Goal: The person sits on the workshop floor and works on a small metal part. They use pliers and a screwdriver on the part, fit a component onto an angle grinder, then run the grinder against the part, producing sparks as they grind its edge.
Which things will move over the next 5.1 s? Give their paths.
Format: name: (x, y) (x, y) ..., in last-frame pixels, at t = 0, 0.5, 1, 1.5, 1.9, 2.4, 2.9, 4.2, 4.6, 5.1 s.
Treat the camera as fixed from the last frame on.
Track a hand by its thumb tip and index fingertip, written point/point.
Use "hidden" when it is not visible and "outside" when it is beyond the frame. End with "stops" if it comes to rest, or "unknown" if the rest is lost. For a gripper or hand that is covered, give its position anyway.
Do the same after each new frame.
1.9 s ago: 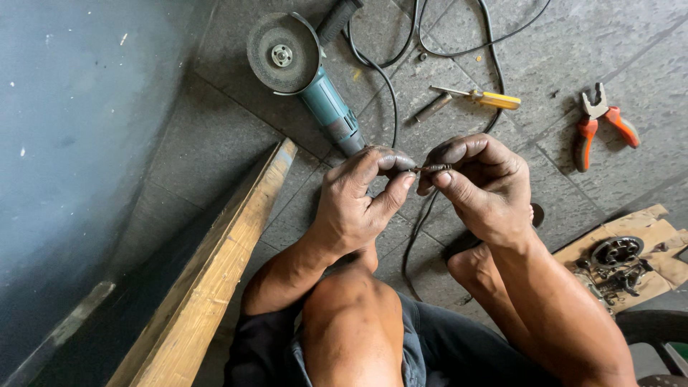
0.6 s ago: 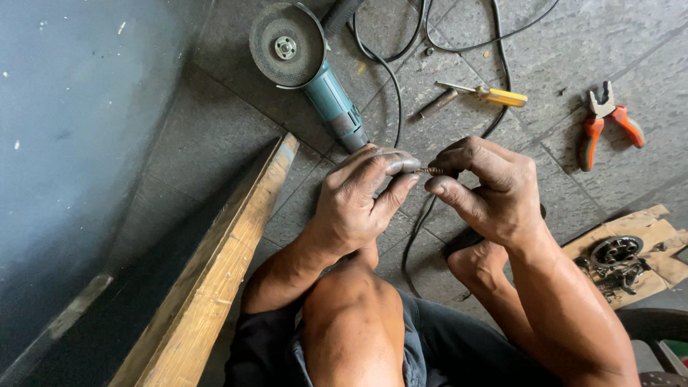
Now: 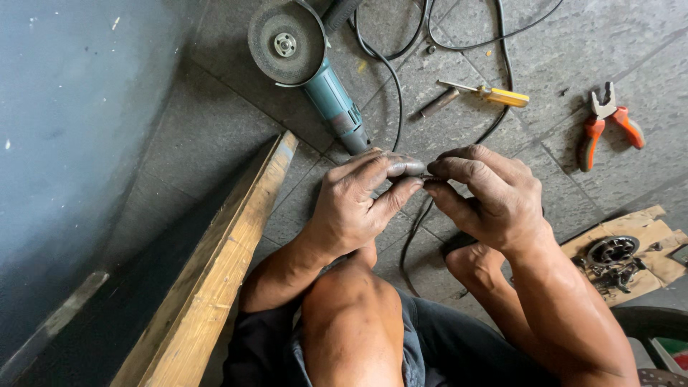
small carbon brush with spring: (426, 177) (428, 177) (427, 177) (424, 180) (430, 198) (427, 184) (425, 187) (429, 164) (423, 166) (417, 147)
left hand: (416, 181)/(409, 165) (419, 184)/(419, 164) (418, 182)/(416, 168) (415, 183)/(413, 168) (421, 199)/(419, 185) (418, 185)/(413, 173) (417, 191)/(415, 178) (414, 162)/(419, 153) (422, 161)/(427, 149) (372, 80)/(343, 66)
right hand: (429, 183)/(440, 167) (433, 183)/(443, 171) (436, 186)/(439, 173) (440, 188)/(439, 185) (444, 199)/(441, 199) (434, 188)/(444, 178) (431, 192)/(435, 179) (437, 169)/(441, 160) (431, 173)/(437, 162) (408, 137)/(409, 129)

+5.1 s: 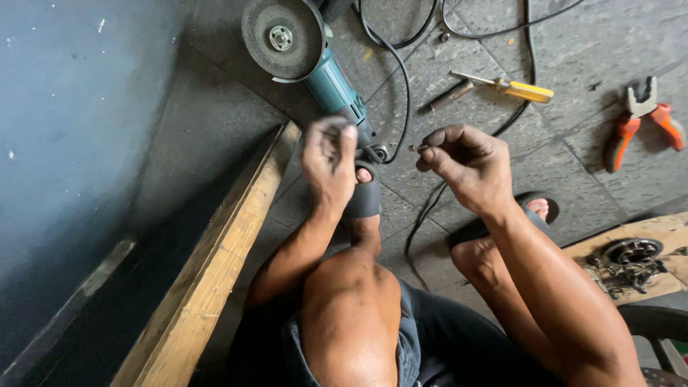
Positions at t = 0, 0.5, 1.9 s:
teal angle grinder: (319, 77) (327, 70) (358, 88)
small carbon brush with spring: (419, 148) (386, 143) (390, 158)
left hand: (370, 79)/(341, 62) (384, 12)/outside (416, 82)/(396, 46)
right hand: (410, 138)/(412, 129) (377, 127)/(383, 122) (399, 169)/(398, 155)

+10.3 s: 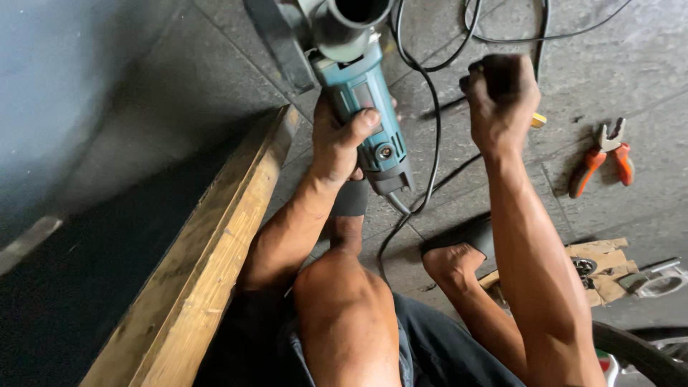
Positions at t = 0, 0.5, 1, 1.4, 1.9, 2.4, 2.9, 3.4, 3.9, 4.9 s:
teal angle grinder: (348, 75) (359, 106) (352, 118) (353, 115) (357, 113) (362, 117) (365, 118) (378, 120) (381, 118) (362, 98)
small black brush cap: hidden (413, 177) (401, 178) (395, 177) (397, 177) (400, 181) (400, 182) hidden hidden hidden
yellow-handled screwdriver: (535, 119) (535, 119) (535, 119) (535, 119) (535, 119) (535, 119) (535, 119) (535, 119) (522, 117) (466, 199)
left hand: (443, 7)/outside (423, 106)/(405, 63) (401, 144)/(373, 81) (401, 143)/(376, 86) (400, 147)/(383, 107) (403, 156)/(385, 123) (403, 157)/(394, 132) (427, 151)/(402, 107) (460, 104)/(413, 34) (384, 139)/(365, 101)
right hand: outside (418, 177)/(418, 154) (407, 187)/(409, 169) (397, 189)/(403, 172) (397, 188)/(408, 177) (403, 191)/(410, 179) (403, 190)/(411, 180) (407, 189)/(420, 193) (507, 102)/(536, 57) (491, 228)/(490, 196)

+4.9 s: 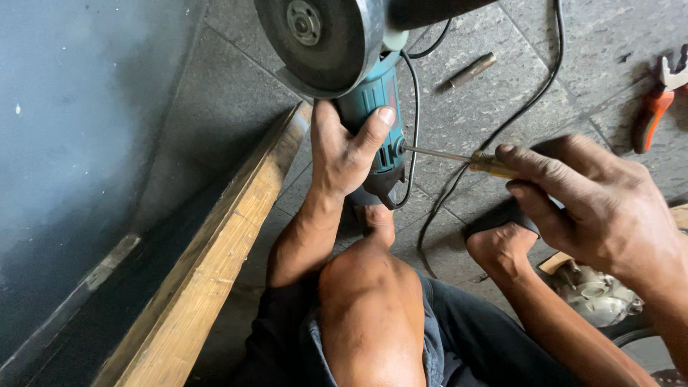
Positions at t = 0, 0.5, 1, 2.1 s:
right hand: (521, 193)/(513, 156) (511, 178)/(530, 139) (508, 172)/(522, 134) (499, 173)/(511, 132)

